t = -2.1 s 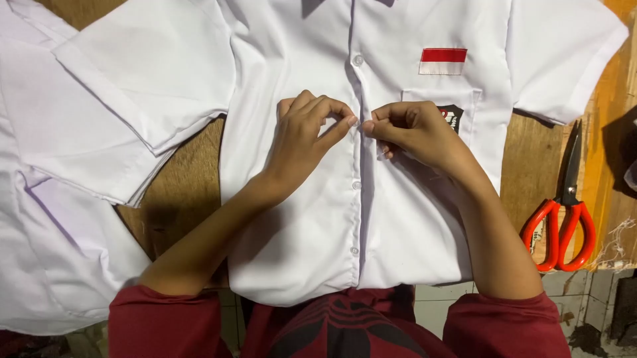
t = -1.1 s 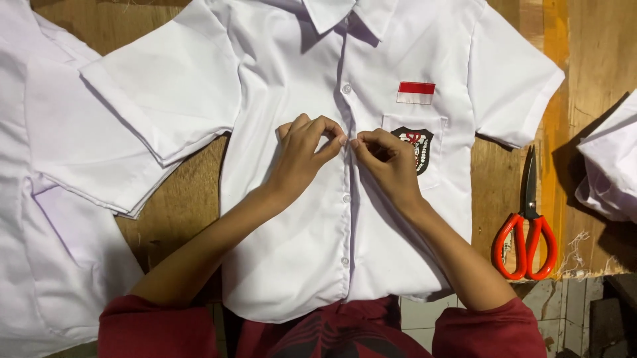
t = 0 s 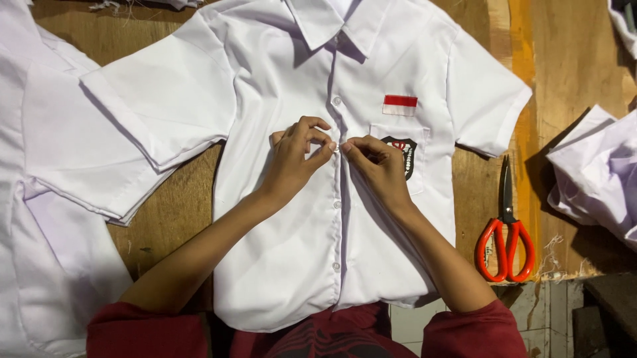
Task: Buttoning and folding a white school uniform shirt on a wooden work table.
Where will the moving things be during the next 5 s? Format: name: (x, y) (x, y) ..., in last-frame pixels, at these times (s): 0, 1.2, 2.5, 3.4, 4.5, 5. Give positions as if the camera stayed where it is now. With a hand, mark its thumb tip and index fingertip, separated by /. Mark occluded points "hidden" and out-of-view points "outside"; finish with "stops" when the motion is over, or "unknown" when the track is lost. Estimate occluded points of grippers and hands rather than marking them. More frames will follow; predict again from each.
left hand: (333, 145)/(326, 132) (330, 145)/(323, 131) (323, 144)/(319, 149) (333, 148)/(330, 145) (330, 142)/(331, 141) (329, 146)/(351, 136)
right hand: (339, 145)/(340, 147) (339, 153)/(340, 146) (330, 156)/(336, 155) (348, 148)/(348, 146) (336, 160)/(346, 154) (336, 159)/(349, 153)

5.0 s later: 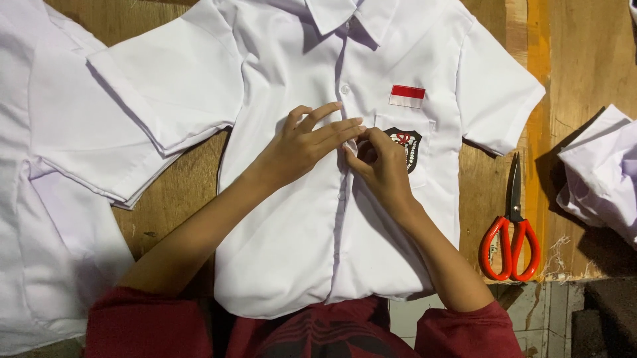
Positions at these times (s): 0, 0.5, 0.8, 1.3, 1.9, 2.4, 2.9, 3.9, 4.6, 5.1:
left hand: (336, 136)/(359, 127) (336, 140)/(333, 136) (336, 139)/(331, 141) (343, 139)/(334, 144) (343, 138)/(337, 142) (342, 139)/(338, 138) (344, 142)/(339, 142) (325, 128)/(333, 96) (331, 159)/(315, 155) (339, 202)/(335, 189)
right hand: (343, 150)/(356, 145) (342, 149)/(351, 144) (346, 150)/(352, 151) (351, 145)/(357, 158) (345, 147)/(354, 151) (356, 136)/(357, 138) (353, 140)/(353, 145) (365, 133)/(364, 102) (334, 192)/(355, 187) (356, 203)/(360, 201)

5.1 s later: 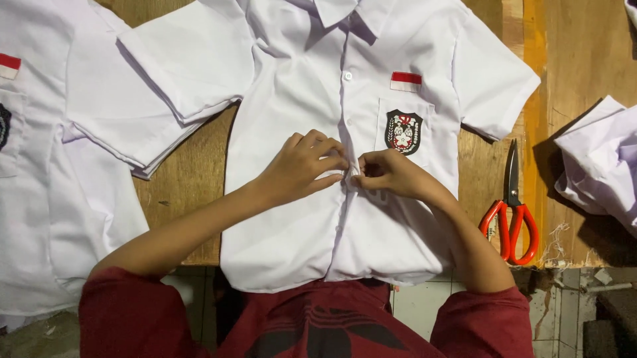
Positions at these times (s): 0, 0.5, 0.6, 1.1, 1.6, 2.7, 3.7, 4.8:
left hand: (341, 176)/(338, 164) (346, 175)/(339, 164) (347, 177)/(339, 163) (344, 178)/(337, 168) (344, 174)/(339, 166) (348, 168)/(340, 164) (348, 167)/(339, 157) (346, 161)/(346, 150)
right hand: (358, 182)/(362, 181) (358, 186)/(362, 185) (356, 188)/(357, 185) (363, 176)/(357, 175) (357, 180)/(354, 180) (348, 177)/(351, 168) (350, 172)/(356, 166) (350, 173)/(359, 179)

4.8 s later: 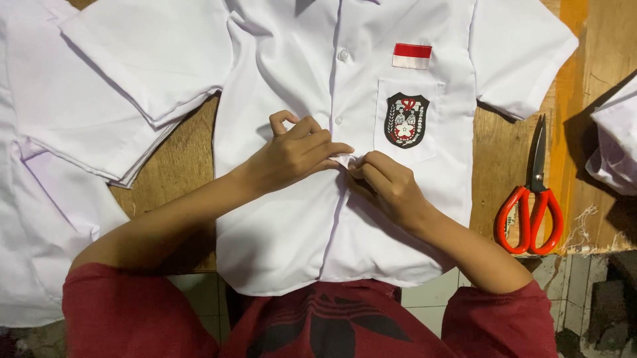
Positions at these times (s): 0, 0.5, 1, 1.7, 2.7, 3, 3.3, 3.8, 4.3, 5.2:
white short-sleeved school shirt with flag and badge: (339, 120) (337, 119) (340, 115) (339, 114) (342, 113) (344, 112) (355, 89) (356, 75) (350, 82) (354, 89)
left hand: (344, 157)/(343, 145) (342, 163)/(332, 160) (340, 152)/(337, 156) (341, 158)/(333, 169) (237, 104)/(201, 141) (228, 130)/(208, 148) (209, 60)/(191, 92) (216, 24)/(188, 30) (346, 77)/(374, 49) (342, 76)/(369, 52)
right hand: (349, 170)/(360, 177) (349, 171)/(362, 177) (354, 167)/(352, 159) (344, 176)/(346, 175) (469, 81)/(489, 122) (452, 114)/(493, 129) (526, 53)/(518, 67) (515, 33)/(520, 10) (337, 171)/(340, 123) (405, 284)/(378, 246)

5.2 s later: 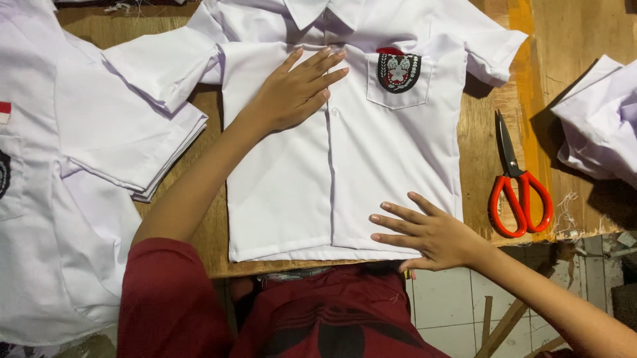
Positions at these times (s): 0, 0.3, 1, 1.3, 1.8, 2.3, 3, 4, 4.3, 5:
left hand: (325, 90)/(347, 69) (325, 102)/(341, 79) (332, 162)/(342, 156) (338, 165)/(336, 157) (335, 158)/(331, 152) (339, 160)/(330, 154) (341, 160)/(329, 154) (340, 162)/(332, 152) (338, 160)/(331, 158) (334, 161)/(330, 161)
right hand: (400, 272)/(371, 237) (430, 236)/(419, 228) (355, 174)/(359, 175) (353, 180)/(360, 182) (350, 169)/(346, 169) (349, 160)/(347, 155) (342, 169)/(343, 162) (340, 173)/(342, 166) stops

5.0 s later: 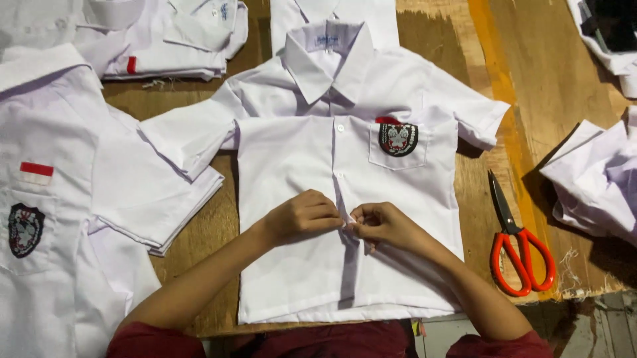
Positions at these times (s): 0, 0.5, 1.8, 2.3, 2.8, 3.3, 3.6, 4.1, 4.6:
left hand: (341, 224)/(337, 224) (342, 221)/(338, 225) (348, 226)/(350, 211) (345, 223)/(342, 214) (343, 221)/(340, 217) (344, 221)/(340, 220) (341, 216)/(339, 218) (342, 213)/(346, 207) (342, 210)/(343, 206)
right hand: (349, 230)/(348, 230) (349, 224)/(346, 225) (346, 232)/(350, 225) (347, 229)/(351, 221) (349, 228)/(355, 226) (346, 227)/(354, 232) (349, 227)/(361, 233) (347, 223)/(359, 227) (350, 219)/(361, 224)

